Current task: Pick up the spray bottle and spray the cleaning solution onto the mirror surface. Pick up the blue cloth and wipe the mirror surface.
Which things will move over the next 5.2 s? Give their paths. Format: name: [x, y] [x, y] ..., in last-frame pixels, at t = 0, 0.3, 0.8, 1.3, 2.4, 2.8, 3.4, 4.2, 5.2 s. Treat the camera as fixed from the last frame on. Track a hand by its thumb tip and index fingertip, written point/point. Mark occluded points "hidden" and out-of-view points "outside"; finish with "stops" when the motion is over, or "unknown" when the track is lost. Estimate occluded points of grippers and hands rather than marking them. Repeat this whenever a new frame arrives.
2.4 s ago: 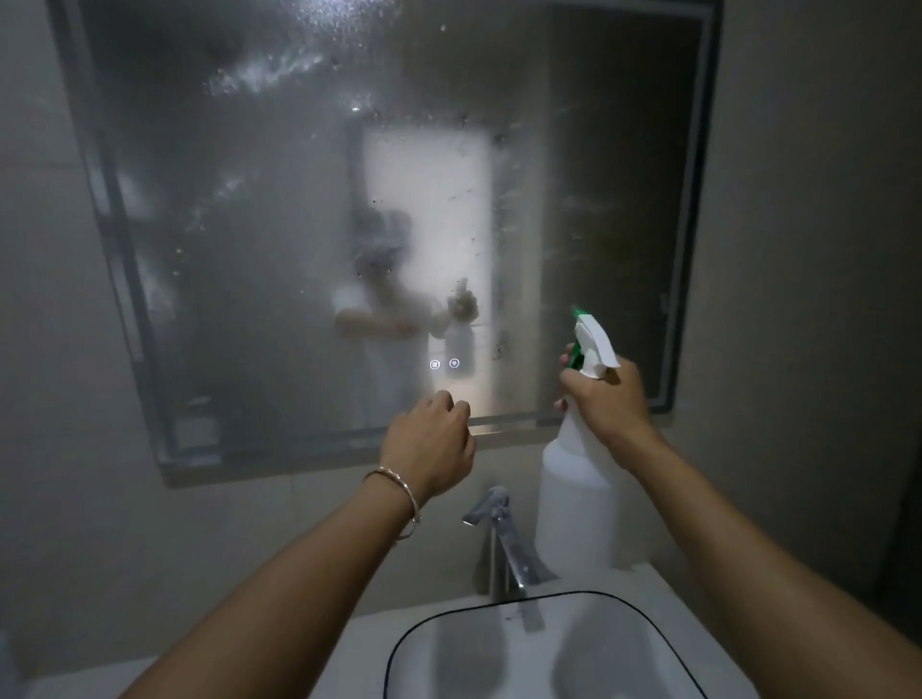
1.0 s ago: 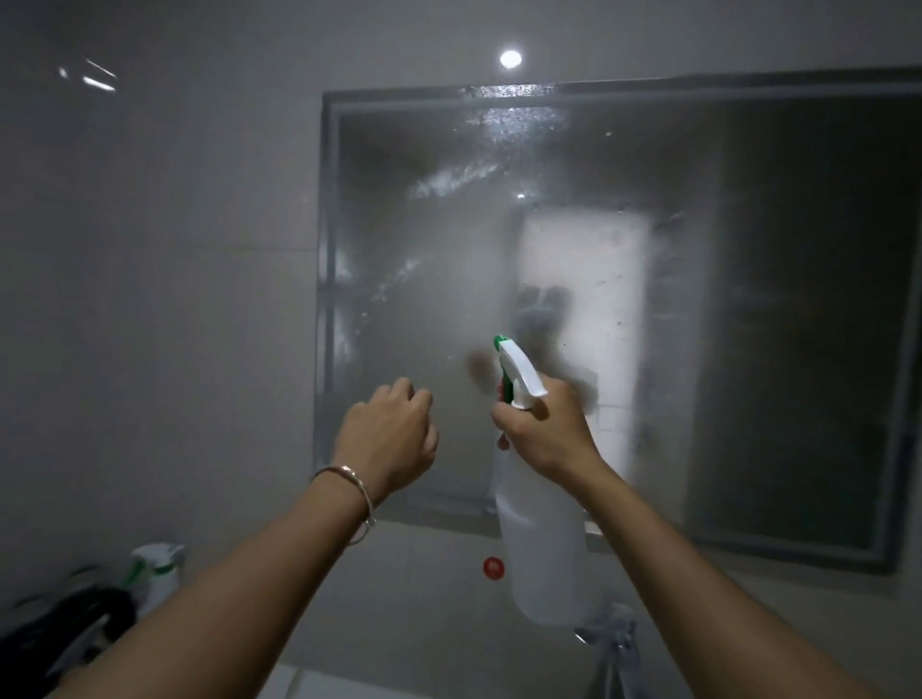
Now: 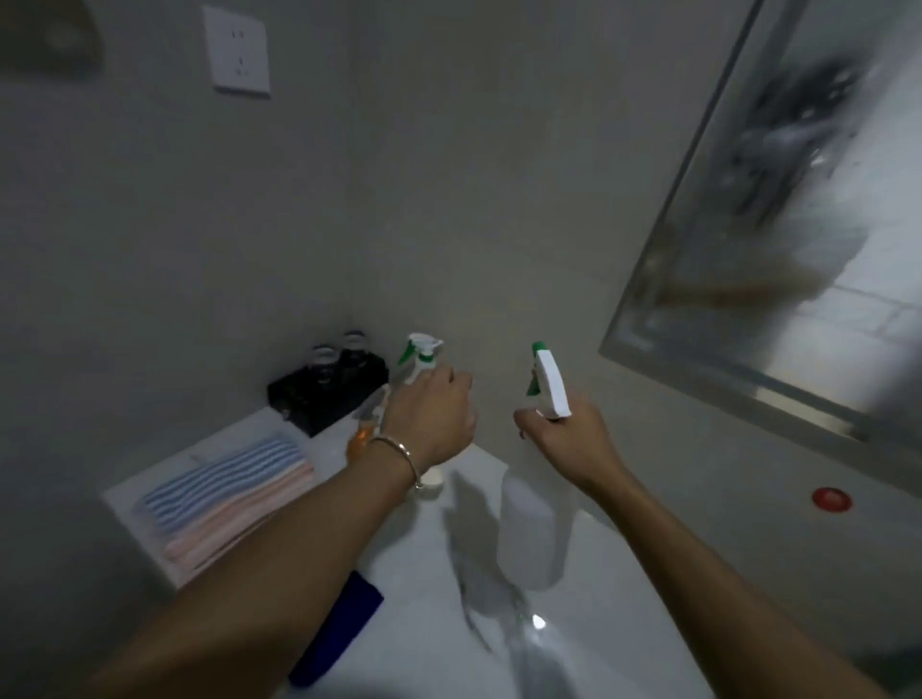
white spray bottle with green nozzle: [540, 490] [419, 492] [383, 501] [392, 494] [392, 494] [392, 494] hidden hidden hidden
blue cloth: [334, 628] [334, 628] [334, 628] [327, 620] [585, 601] [633, 522] [663, 360] [732, 224] [798, 121]
left hand: [467, 392]/[462, 377] [342, 469]/[342, 458] [273, 566]/[273, 558] [267, 609]/[260, 583] [593, 561]/[606, 559] [646, 479]/[640, 468] [663, 290]/[658, 279] [703, 173]/[723, 157] [781, 124]/[808, 51]
right hand: [523, 417]/[535, 420] [398, 440]/[419, 433] [368, 468]/[398, 440] [384, 591]/[399, 584] [644, 606]/[644, 601] [718, 513]/[719, 506] [734, 320]/[741, 313] [782, 210]/[798, 177] [811, 110]/[860, 44]

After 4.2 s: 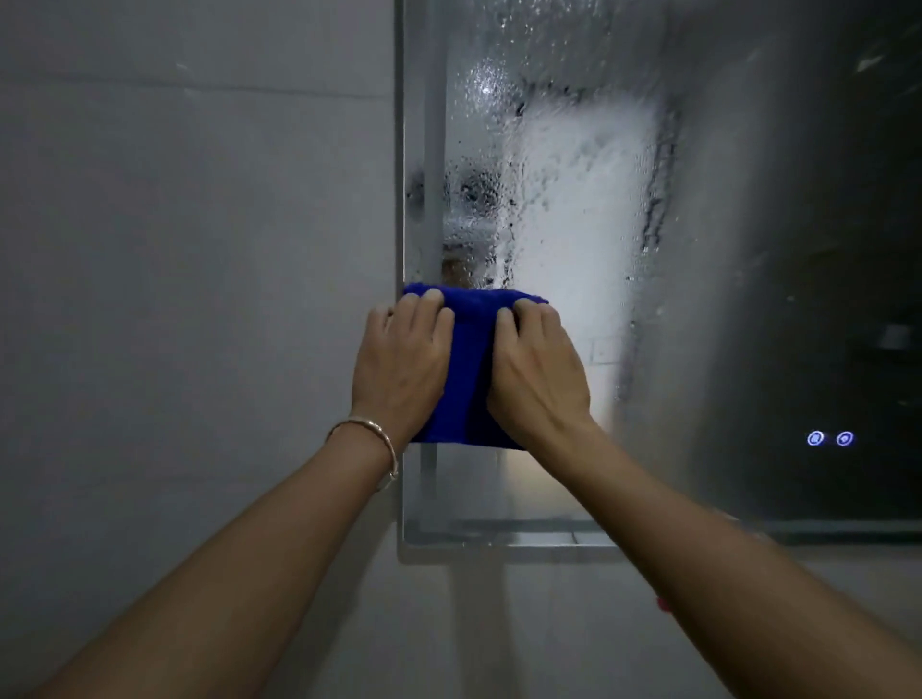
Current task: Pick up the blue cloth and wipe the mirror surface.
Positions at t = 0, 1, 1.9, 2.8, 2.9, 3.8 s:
blue cloth: [473, 368] [484, 266] [462, 411] [455, 528] [455, 530] [472, 252]
left hand: [422, 346]/[434, 324] [473, 284]/[465, 214] [453, 413]/[444, 359] [428, 554]/[439, 498] [420, 550]/[440, 500] [460, 256]/[456, 176]
right hand: [514, 364]/[512, 329] [494, 268]/[505, 206] [462, 409]/[473, 357] [451, 556]/[463, 497] [453, 558]/[463, 496] [474, 239]/[485, 182]

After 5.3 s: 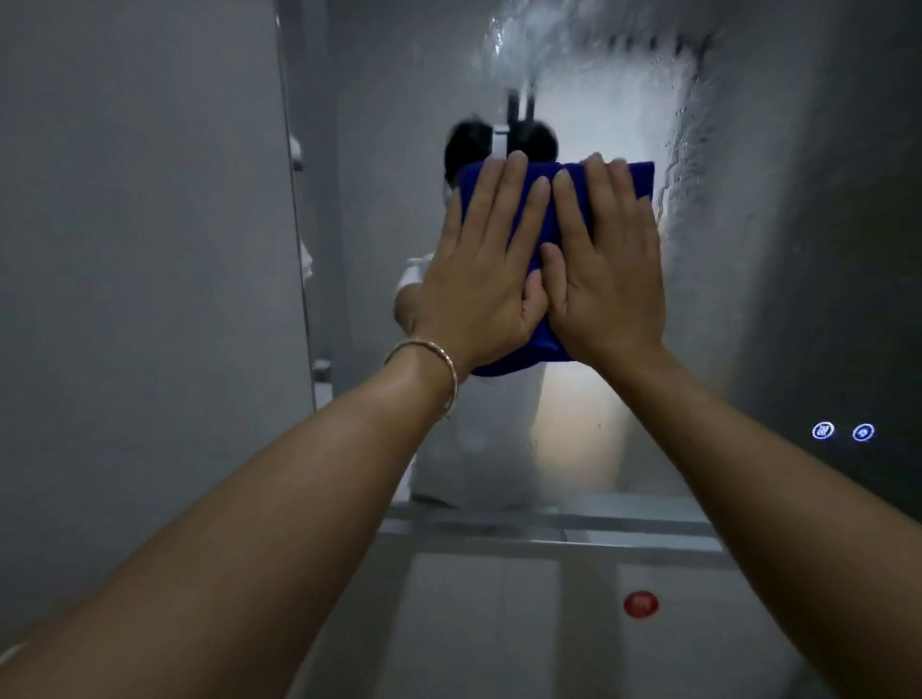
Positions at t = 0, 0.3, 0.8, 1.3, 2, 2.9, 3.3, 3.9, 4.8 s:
blue cloth: [547, 259] [535, 320] [533, 328] [518, 418] [505, 494] [482, 497] [455, 501] [569, 516] [647, 290]
left hand: [536, 259]/[531, 178] [523, 317]/[514, 250] [521, 325]/[514, 258] [507, 421]/[504, 360] [497, 515]/[495, 452] [458, 545]/[469, 465] [427, 527]/[445, 469] [551, 544]/[552, 487] [643, 332]/[633, 217]
right hand: [551, 236]/[570, 168] [539, 300]/[552, 239] [542, 306]/[557, 248] [516, 408]/[532, 357] [501, 502]/[520, 443] [465, 534]/[497, 453] [460, 534]/[466, 465] [585, 539]/[584, 489] [647, 277]/[670, 207]

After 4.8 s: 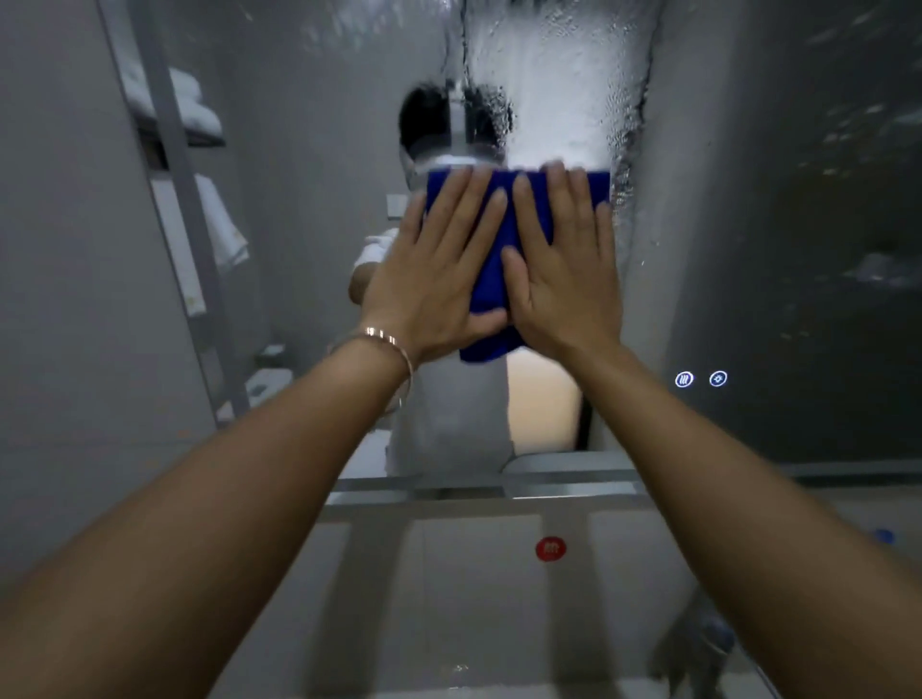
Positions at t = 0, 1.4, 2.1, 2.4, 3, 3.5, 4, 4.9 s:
blue cloth: [511, 259] [595, 195] [595, 209] [590, 217] [607, 212] [779, 208] [659, 317] [595, 412]
left hand: [510, 299]/[491, 189] [584, 183]/[575, 98] [578, 211]/[570, 132] [578, 218]/[570, 140] [609, 203]/[588, 122] [773, 206]/[773, 135] [647, 319]/[641, 257] [584, 414]/[578, 357]
right hand: [510, 247]/[527, 178] [601, 167]/[618, 98] [598, 184]/[621, 111] [596, 194]/[618, 122] [619, 187]/[622, 120] [791, 188]/[818, 122] [655, 311]/[686, 246] [589, 401]/[594, 351]

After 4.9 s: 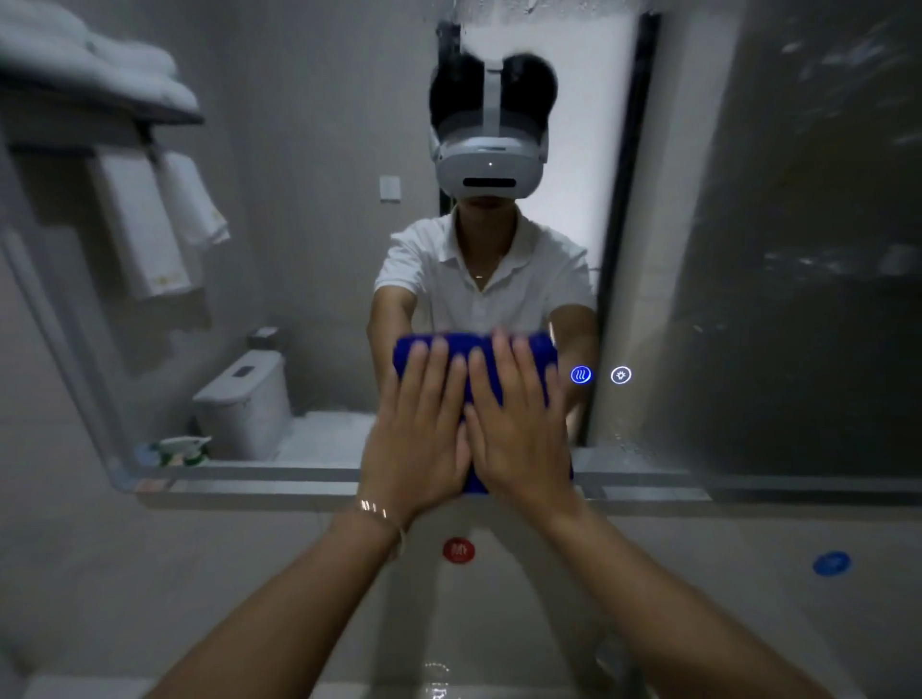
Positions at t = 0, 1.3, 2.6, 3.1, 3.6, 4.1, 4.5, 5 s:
blue cloth: [474, 408] [678, 460] [726, 461] [727, 465] [516, 480] [487, 479] [707, 487] outside
left hand: [466, 409]/[456, 345] [670, 474]/[662, 410] [707, 480]/[709, 417] [715, 493]/[717, 422] [474, 499]/[512, 450] [473, 506]/[454, 451] [685, 506]/[679, 451] outside
right hand: [469, 395]/[477, 339] [677, 447]/[699, 397] [722, 459]/[748, 405] [704, 475]/[744, 411] [516, 526]/[541, 444] [519, 496]/[494, 453] [735, 501]/[728, 454] outside

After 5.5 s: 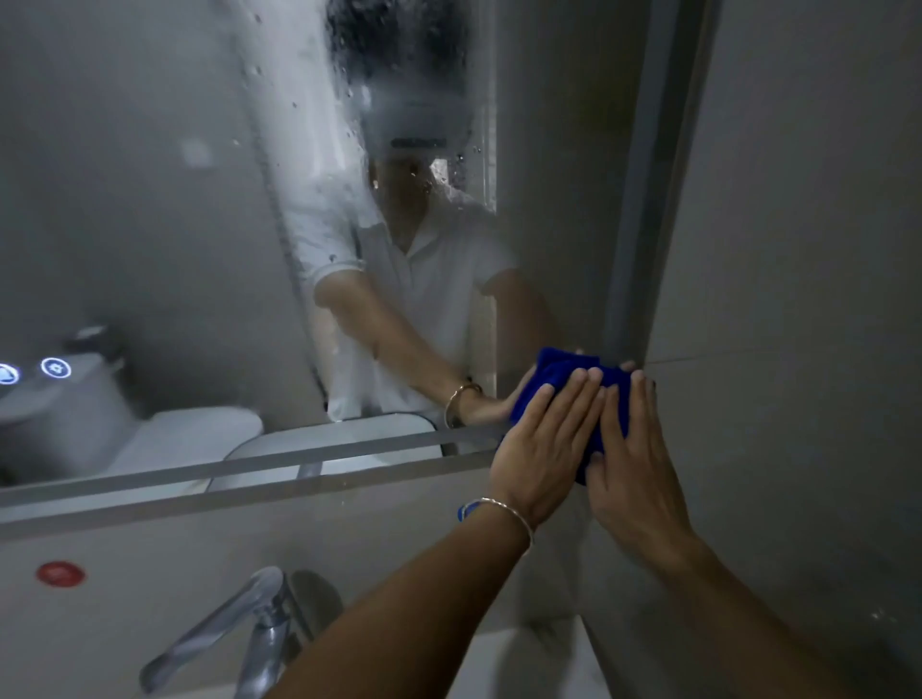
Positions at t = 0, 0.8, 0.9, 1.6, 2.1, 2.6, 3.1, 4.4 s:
blue cloth: [579, 415] [557, 342] [513, 352] [217, 332] outside outside outside [591, 227]
left hand: [582, 447]/[598, 387] [537, 374]/[542, 297] [492, 385]/[491, 310] [210, 365]/[176, 261] outside outside outside [581, 239]/[573, 154]
right hand: [590, 447]/[609, 373] [533, 357]/[576, 295] [491, 367]/[528, 304] [204, 330]/[205, 238] outside outside outside [593, 229]/[616, 150]

